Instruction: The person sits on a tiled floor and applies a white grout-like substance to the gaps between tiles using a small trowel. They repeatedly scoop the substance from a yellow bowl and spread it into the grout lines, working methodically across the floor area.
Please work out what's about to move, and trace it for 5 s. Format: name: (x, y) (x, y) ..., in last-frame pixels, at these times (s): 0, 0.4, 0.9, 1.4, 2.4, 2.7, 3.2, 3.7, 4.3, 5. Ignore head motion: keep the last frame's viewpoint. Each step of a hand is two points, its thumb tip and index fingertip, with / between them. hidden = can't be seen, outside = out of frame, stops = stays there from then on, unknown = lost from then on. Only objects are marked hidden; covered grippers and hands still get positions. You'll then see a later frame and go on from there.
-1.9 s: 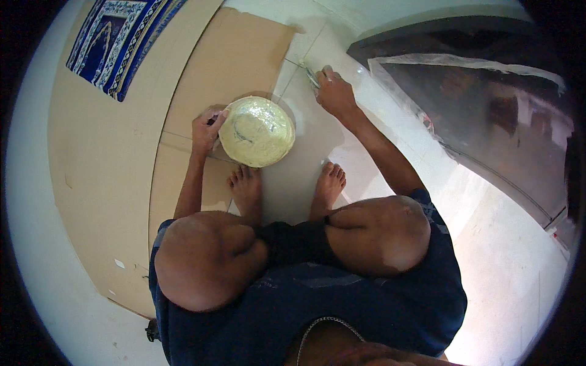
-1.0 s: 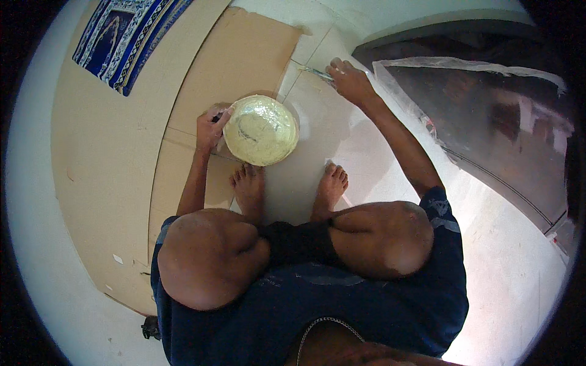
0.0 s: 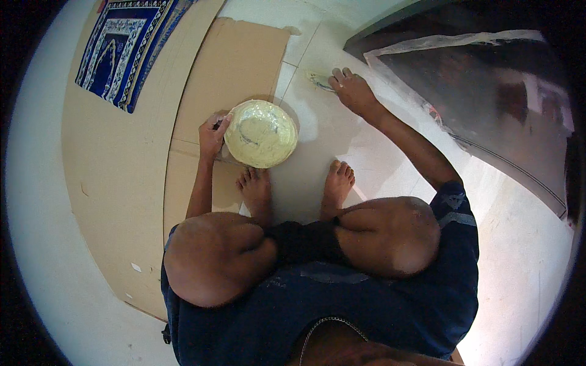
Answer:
yellow grout-coated bowl: (261, 134) (260, 134) (255, 134) (253, 134) (245, 132) (242, 131) (245, 129) (248, 131) (252, 133) (258, 133)
small grout trowel: (322, 83) (336, 86) (321, 81) (310, 67) (395, 140) (380, 125) (335, 98) (319, 86) (390, 113) (319, 79)
left hand: (229, 117)/(230, 114) (227, 118)/(228, 115) (225, 117)/(224, 117) (222, 117)/(224, 115) (219, 116)/(224, 121) (215, 115)/(221, 118) (218, 115)/(221, 114) (218, 116)/(220, 118) (222, 118)/(225, 120) (226, 119)/(227, 118)
right hand: (340, 86)/(335, 77) (348, 93)/(345, 82) (335, 88)/(333, 79) (321, 73)/(319, 64) (393, 150)/(398, 147) (371, 135)/(380, 129) (329, 112)/(336, 103) (318, 102)/(323, 87) (384, 123)/(393, 114) (329, 92)/(328, 77)

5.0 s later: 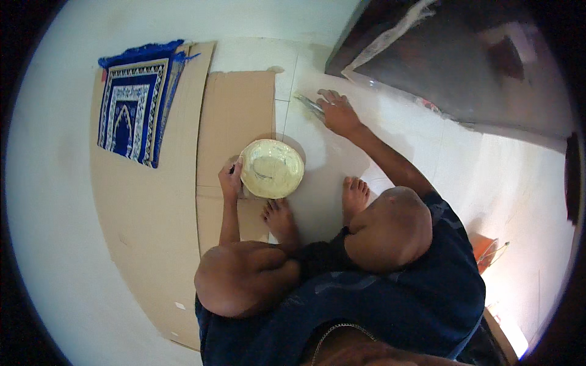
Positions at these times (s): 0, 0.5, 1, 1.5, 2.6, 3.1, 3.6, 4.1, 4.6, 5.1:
yellow grout-coated bowl: (271, 168) (274, 168) (274, 168) (276, 167) (276, 165) (275, 167) (275, 167) (246, 177) (244, 177) (241, 177)
small grout trowel: (311, 107) (316, 105) (321, 88) (320, 103) (385, 131) (328, 122) (300, 115) (296, 117) (295, 127) (417, 141)
left hand: (239, 161)/(241, 160) (243, 160)/(244, 160) (244, 161)/(243, 162) (245, 160)/(244, 165) (244, 161)/(243, 159) (243, 159)/(243, 163) (243, 162)/(242, 163) (216, 181)/(218, 185) (213, 176)/(217, 176) (212, 176)/(217, 179)
right hand: (323, 117)/(319, 103) (322, 105)/(318, 97) (329, 92)/(328, 81) (326, 113)/(329, 99) (381, 139)/(393, 135) (320, 133)/(332, 120) (297, 129)/(305, 118) (293, 134)/(303, 121) (293, 142)/(304, 128) (414, 146)/(422, 145)

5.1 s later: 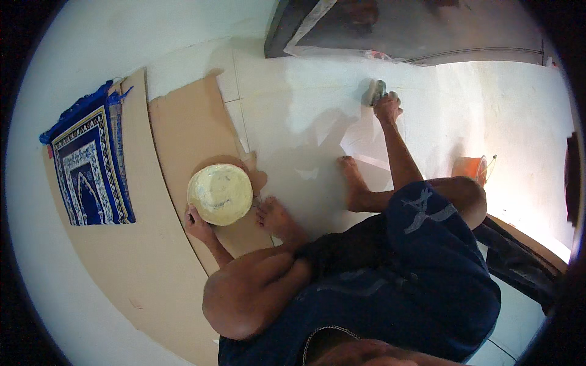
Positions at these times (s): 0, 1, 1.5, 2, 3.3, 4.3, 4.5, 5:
small grout trowel: (377, 92) (360, 80) (380, 104) (340, 107) (390, 104) (312, 104) (296, 108) (269, 109)
right hand: (375, 98)/(383, 94) (361, 91)/(365, 85) (384, 107)/(386, 105) (341, 115)/(346, 112) (392, 112)/(393, 107) (315, 112)/(319, 108) (297, 117)/(303, 113) (267, 120)/(275, 115)

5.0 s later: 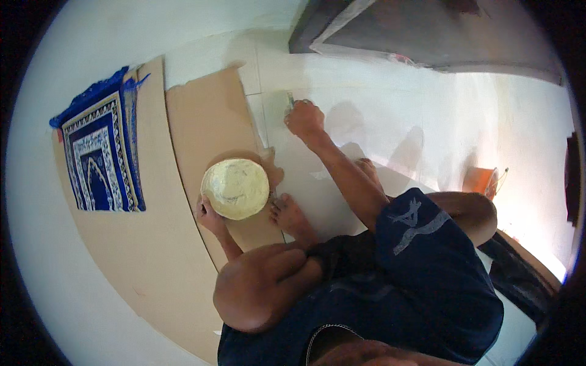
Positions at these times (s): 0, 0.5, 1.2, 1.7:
small grout trowel: (289, 105) (296, 109) (284, 112) (275, 103)
right hand: (288, 116)/(295, 112) (294, 116)/(304, 113) (284, 120)/(295, 116) (290, 102)/(268, 98)

